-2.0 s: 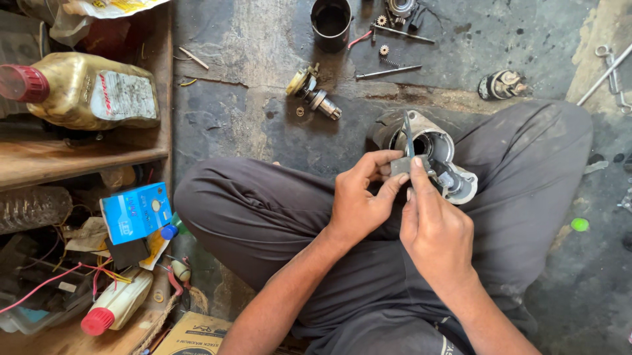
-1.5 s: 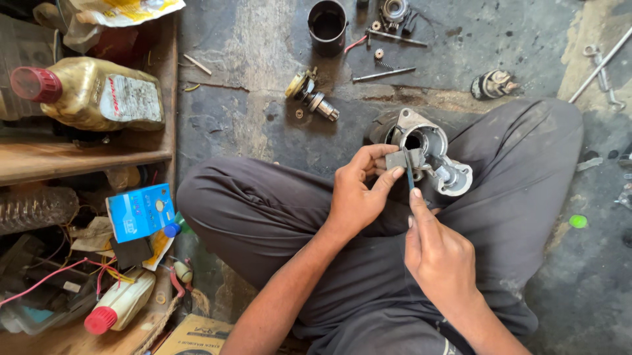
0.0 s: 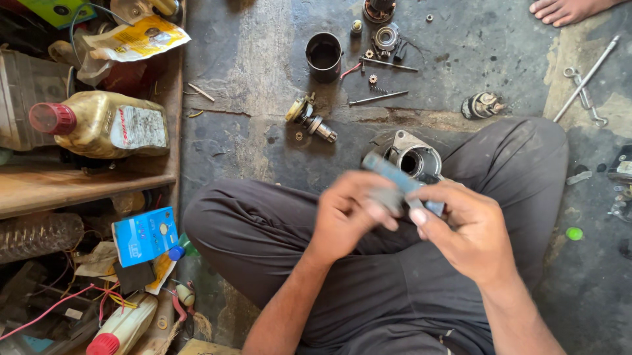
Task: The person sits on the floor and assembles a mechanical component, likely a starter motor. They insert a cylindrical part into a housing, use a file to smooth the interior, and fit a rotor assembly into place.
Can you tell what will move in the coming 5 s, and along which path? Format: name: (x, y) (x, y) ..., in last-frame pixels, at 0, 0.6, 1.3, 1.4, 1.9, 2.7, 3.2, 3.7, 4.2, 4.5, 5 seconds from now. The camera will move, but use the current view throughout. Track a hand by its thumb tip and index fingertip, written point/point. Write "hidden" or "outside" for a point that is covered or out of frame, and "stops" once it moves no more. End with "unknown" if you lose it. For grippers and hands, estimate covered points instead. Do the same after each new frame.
blue hacksaw blade: (403, 182) (438, 182) (429, 166) (430, 162) (405, 179) (452, 179) (418, 164) (421, 189) (414, 183) (410, 180) (410, 187)
small gray rubber block: (387, 200) (387, 168) (405, 203) (406, 205) (304, 148) (395, 168) (394, 170) (407, 183) (402, 180) (399, 180) (397, 174)
left hand: (383, 208)/(386, 186) (388, 175)/(388, 151) (400, 205)/(399, 171) (402, 208)/(401, 172) (300, 154)/(297, 146) (400, 177)/(390, 152) (400, 180)/(394, 154) (405, 193)/(407, 161) (400, 192)/(397, 165) (400, 189)/(397, 164) (398, 183)/(393, 158)
right hand: (415, 214)/(412, 200) (452, 212)/(463, 184) (425, 204)/(420, 194) (423, 206)/(423, 196) (422, 238)/(411, 231) (443, 215)/(464, 174) (419, 192)/(432, 166) (416, 211)/(427, 188) (414, 210)/(424, 189) (412, 209)/(418, 187) (408, 214)/(417, 191)

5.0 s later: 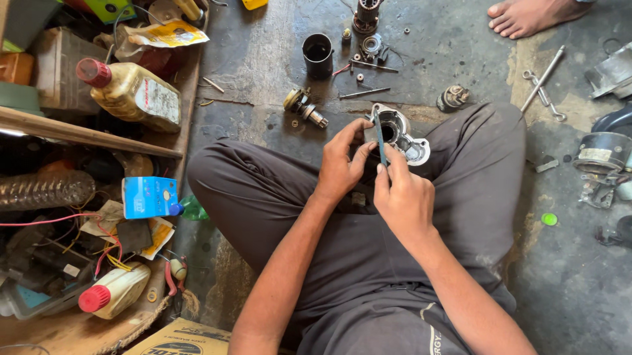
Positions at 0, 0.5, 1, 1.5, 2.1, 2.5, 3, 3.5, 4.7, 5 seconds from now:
blue hacksaw blade: (380, 141) (379, 137) (384, 139) (380, 153) (381, 148) (379, 156) (383, 143) (381, 153) (372, 176) (396, 170)
small gray rubber block: (371, 135) (370, 136) (372, 135) (358, 131) (367, 137) (360, 126) (374, 141) (371, 143) (314, 119) (364, 130)
left hand: (372, 143)/(367, 120) (373, 142)/(367, 122) (375, 142)/(370, 124) (363, 139)/(358, 119) (370, 145)/(365, 123) (363, 136)/(358, 115) (375, 149)/(372, 128) (373, 152)/(369, 130) (309, 121)/(313, 108) (370, 136)/(362, 118)
right hand: (380, 166)/(386, 144) (382, 156)/(386, 138) (388, 161)/(389, 141) (384, 174)/(387, 151) (381, 169)/(384, 145) (381, 177)/(385, 154) (384, 166)/(390, 140) (378, 164)/(384, 138) (371, 204)/(374, 200) (409, 192)/(407, 171)

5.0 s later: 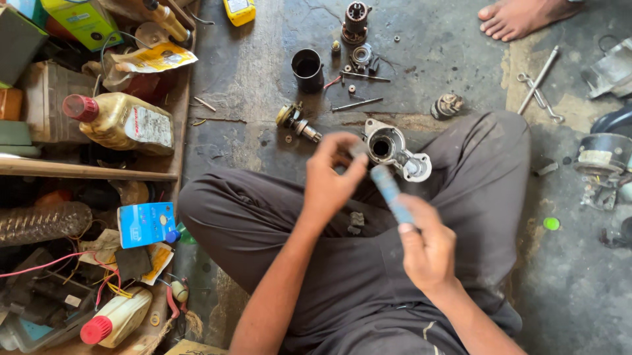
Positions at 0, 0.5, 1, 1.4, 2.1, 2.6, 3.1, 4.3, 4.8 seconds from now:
blue hacksaw blade: (392, 196) (384, 158) (373, 149) (371, 153) (378, 193) (382, 162) (378, 155) (364, 146) (364, 145)
small gray rubber block: (357, 150) (365, 160) (366, 161) (365, 162) (356, 151) (361, 159) (366, 157) (359, 155) (359, 160)
left hand: (363, 156)/(355, 138) (370, 168)/(363, 149) (370, 168)/(364, 150) (368, 169)/(362, 151) (358, 157)/(352, 141) (364, 167)/(357, 151) (362, 161)/(365, 148) (360, 159)/(355, 142) (363, 162)/(359, 152)
right hand: (406, 220)/(404, 197) (377, 186)/(388, 162) (372, 177)/(385, 138) (370, 178)/(377, 142) (376, 217)/(388, 185) (379, 189)/(395, 154) (376, 180)/(387, 145) (366, 172)/(371, 138) (367, 169)/(371, 137)

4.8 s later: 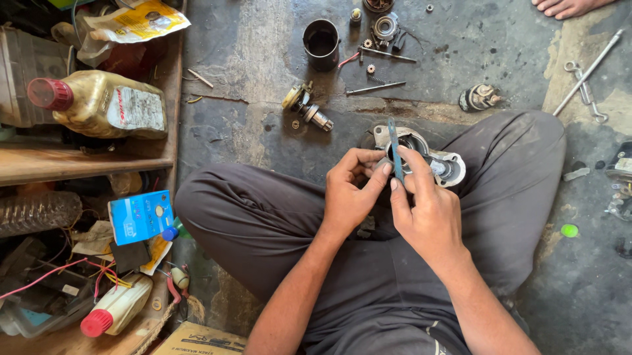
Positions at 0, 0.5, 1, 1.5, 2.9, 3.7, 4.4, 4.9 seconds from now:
blue hacksaw blade: (396, 154) (399, 154) (399, 165) (421, 212) (408, 169) (409, 185) (408, 183) (453, 153)
small gray rubber block: (384, 164) (387, 162) (389, 159) (391, 160) (396, 166) (396, 164) (394, 162) (405, 180)
left hand: (389, 167)/(384, 154) (390, 164)/(386, 155) (391, 161)/(387, 156) (389, 164)/(388, 157) (394, 168)/(391, 159) (394, 165)/(392, 156) (393, 163)/(391, 154) (398, 180)/(403, 169)
right hand: (396, 182)/(406, 147) (397, 183)/(406, 149) (396, 193)/(406, 162) (417, 239)/(437, 215) (407, 197)/(418, 164) (408, 213)/(417, 180) (407, 206)/(414, 171) (455, 197)/(452, 171)

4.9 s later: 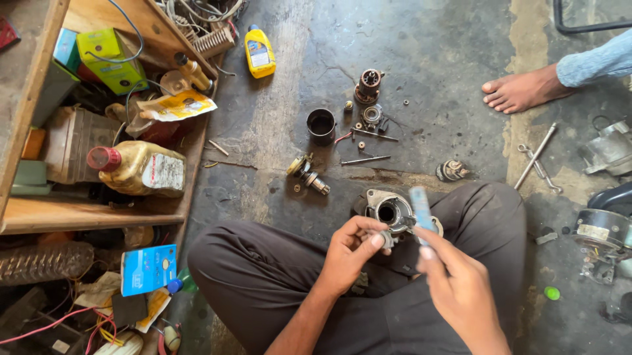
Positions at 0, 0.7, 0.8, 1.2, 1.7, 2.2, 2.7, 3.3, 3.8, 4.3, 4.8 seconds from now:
blue hacksaw blade: (423, 217) (399, 231) (404, 225) (399, 206) (408, 276) (417, 348) stops
small gray rubber block: (385, 239) (350, 215) (361, 222) (381, 242) (322, 212) (411, 209) (419, 228) (410, 227) (411, 226) (415, 229) (416, 228)
left hand: (379, 239)/(383, 230) (340, 211)/(344, 208) (351, 217)/(353, 216) (377, 247)/(377, 228) (314, 213)/(315, 202) (406, 206)/(398, 202) (413, 224)/(401, 225) (397, 229)/(402, 220) (401, 228)/(400, 219) (402, 229)/(405, 221) (410, 227)/(405, 222)
right hand: (425, 252)/(421, 230) (392, 263)/(396, 261) (394, 256)/(395, 246) (394, 244)/(398, 241) (413, 252)/(417, 247) (477, 313)/(482, 299) (417, 239)/(425, 218) (408, 238)/(417, 217) (416, 236)/(422, 228) (420, 235)/(417, 227) (422, 234)/(422, 230)

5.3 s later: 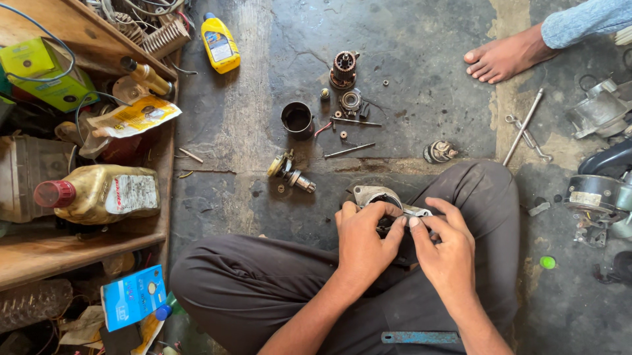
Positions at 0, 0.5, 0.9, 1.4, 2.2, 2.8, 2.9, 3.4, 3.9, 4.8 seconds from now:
left hand: (403, 221)/(397, 216) (403, 218)/(393, 218) (403, 219)/(393, 216) (401, 217)/(395, 212) (402, 219)/(396, 218) (393, 219)/(392, 218) (392, 218)/(392, 217) (397, 214)/(389, 213) (390, 208)/(391, 208) (397, 231)/(388, 212)
right hand: (415, 221)/(418, 215) (422, 219)/(426, 213) (407, 221)/(410, 216) (406, 220)/(414, 210) (423, 226)/(424, 207) (418, 218)/(419, 205) (419, 217)/(418, 204) (414, 216)/(415, 203) (418, 218)/(412, 203) (414, 217)/(409, 202)

